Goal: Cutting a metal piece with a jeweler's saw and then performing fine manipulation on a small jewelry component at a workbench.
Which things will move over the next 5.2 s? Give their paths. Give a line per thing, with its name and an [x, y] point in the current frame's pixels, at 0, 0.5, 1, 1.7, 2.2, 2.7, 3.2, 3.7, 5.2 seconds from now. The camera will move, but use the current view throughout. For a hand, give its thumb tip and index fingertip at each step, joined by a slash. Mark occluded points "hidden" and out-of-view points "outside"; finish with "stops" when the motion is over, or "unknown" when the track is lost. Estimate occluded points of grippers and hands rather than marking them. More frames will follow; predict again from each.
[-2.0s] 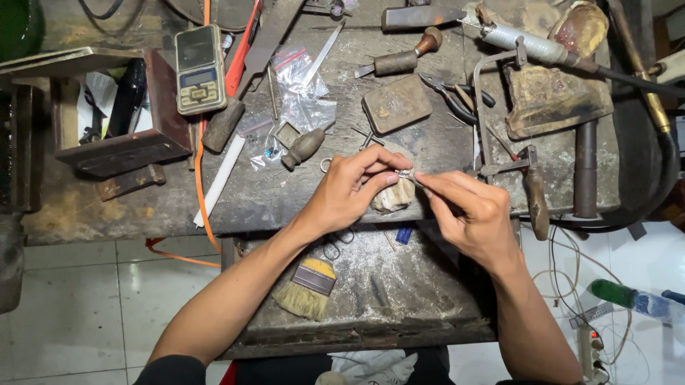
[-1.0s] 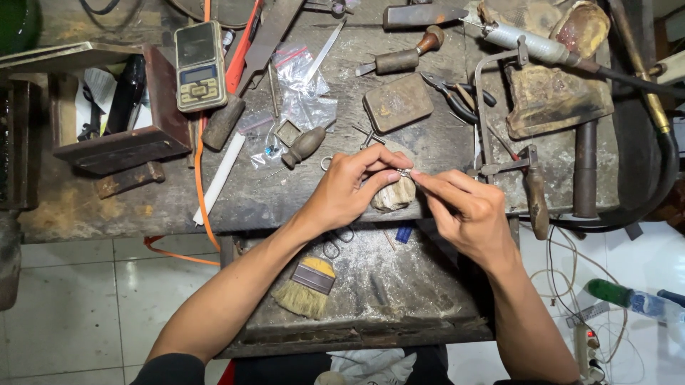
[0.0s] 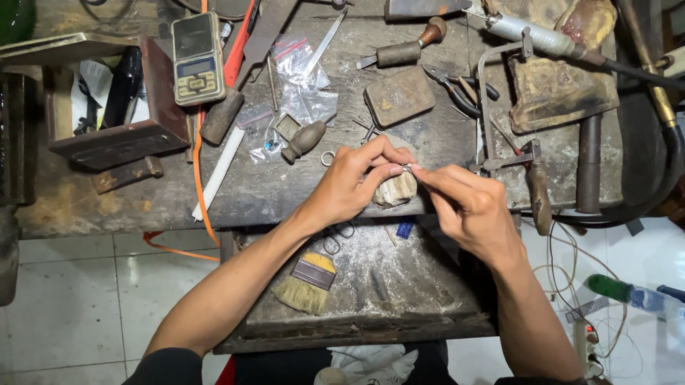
graver with round wooden handle: [429, 35] [429, 35] [429, 35] [429, 35] [429, 35] [429, 35] [429, 35] hidden [441, 186]
right hand: [428, 183]/[416, 181] [431, 185]/[418, 188] [431, 185]/[419, 188] [424, 182]/[413, 188] [429, 189]/[418, 194] [441, 163]/[436, 153] [430, 99]/[446, 100] [444, 38]/[438, 38] [425, 182]/[411, 176]

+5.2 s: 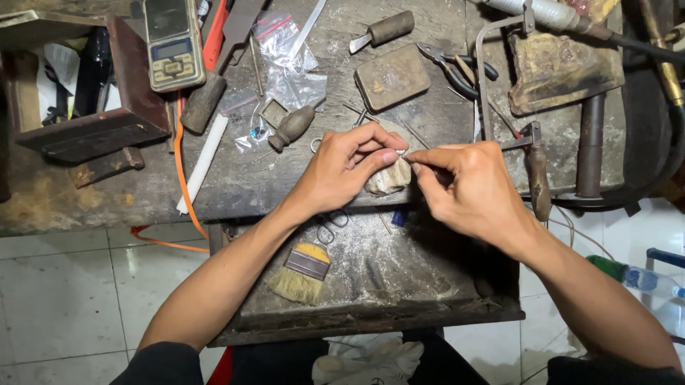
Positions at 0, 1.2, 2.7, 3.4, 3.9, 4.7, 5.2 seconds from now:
graver with round wooden handle: [437, 171] [430, 168] [424, 163] [426, 163] [433, 164] [449, 170] [440, 170]
left hand: [394, 154]/[401, 147] [396, 157]/[396, 156] [397, 155]/[394, 155] [399, 156]/[395, 156] [397, 157]/[393, 158] [392, 155]/[398, 151] [391, 150]/[401, 147]
right hand: [420, 168]/[406, 161] [416, 171]/[416, 178] [415, 170]/[417, 172] [415, 171]/[418, 176] [416, 167]/[422, 173] [431, 158]/[421, 141] [423, 159]/[419, 141]

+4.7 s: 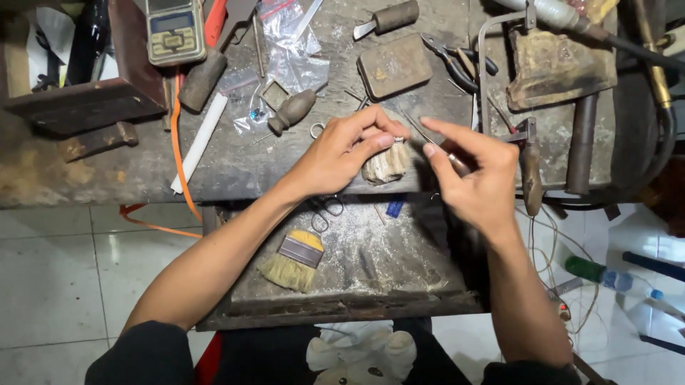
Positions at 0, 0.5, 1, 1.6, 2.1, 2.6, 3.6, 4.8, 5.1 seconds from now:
graver with round wooden handle: [449, 158] [440, 159] [432, 163] [432, 158] [423, 158] [423, 151] [418, 156] [451, 155] [437, 158]
right hand: [431, 147]/[422, 129] [424, 147]/[420, 129] [415, 153]/[402, 149] [416, 154]/[408, 154] [415, 161]/[414, 164] [414, 155]/[416, 161] [417, 163]/[418, 171] [431, 143]/[428, 114] [412, 141]/[406, 130]

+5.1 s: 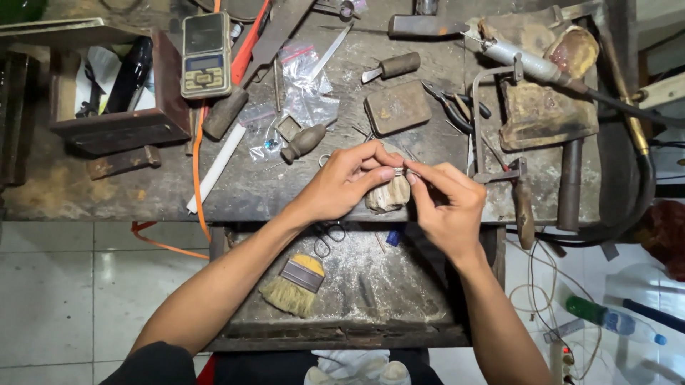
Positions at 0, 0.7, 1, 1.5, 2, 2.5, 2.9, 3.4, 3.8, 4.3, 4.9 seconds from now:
left hand: [391, 171]/[396, 165] [399, 174]/[404, 153] [401, 177]/[407, 156] [401, 179]/[407, 157] [400, 178]/[403, 155] [398, 180]/[402, 158] [399, 179]/[401, 157] [396, 178]/[411, 170] [398, 178]/[407, 173] stops
right hand: [411, 174]/[406, 164] [409, 171]/[406, 169] [407, 171]/[404, 170] [406, 171]/[403, 170] [405, 171]/[403, 172] [405, 171]/[403, 172] [407, 173]/[404, 174] [432, 180]/[428, 170] [426, 187]/[416, 184] stops

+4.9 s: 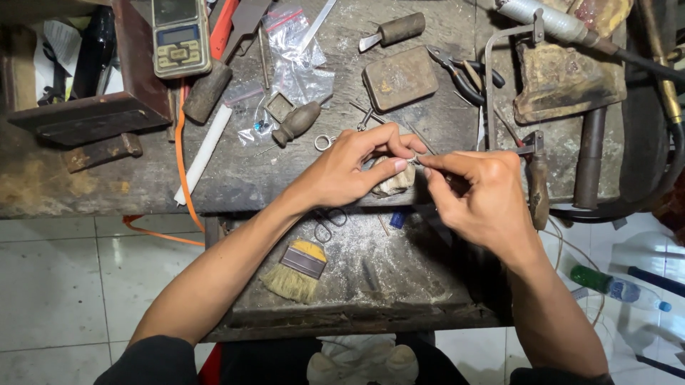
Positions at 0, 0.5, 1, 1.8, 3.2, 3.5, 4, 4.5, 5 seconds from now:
graver with round wooden handle: [451, 178] [452, 174] [452, 173] [445, 177] [439, 170] [443, 165] [450, 170] [457, 175] [455, 174]
right hand: [433, 171]/[420, 169] [434, 168]/[425, 170] [433, 168]/[426, 170] [433, 173]/[432, 180] [433, 172]/[442, 183] [435, 170]/[444, 178] [431, 178]/[440, 178] [436, 171]/[426, 169] [433, 168]/[425, 169]

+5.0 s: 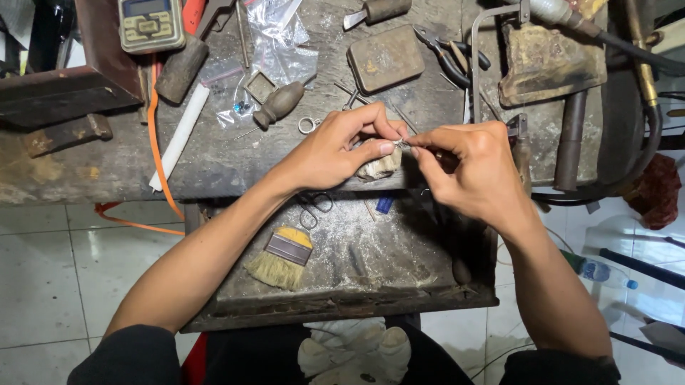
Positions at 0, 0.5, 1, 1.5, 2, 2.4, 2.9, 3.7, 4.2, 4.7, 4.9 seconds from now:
graver with round wooden handle: [442, 157] [434, 162] [426, 156] [429, 153] [436, 156] [443, 159] [442, 163] [437, 162] [436, 166] [449, 154] [472, 94]
right hand: [420, 151]/[412, 152] [418, 153]/[411, 153] [416, 155]/[421, 164] [423, 152]/[429, 165] [419, 159]/[435, 169] [420, 155]/[410, 149] [420, 150]/[407, 150] [417, 152]/[405, 146] [413, 149]/[403, 151] [427, 139]/[419, 127] [469, 90]/[453, 50]

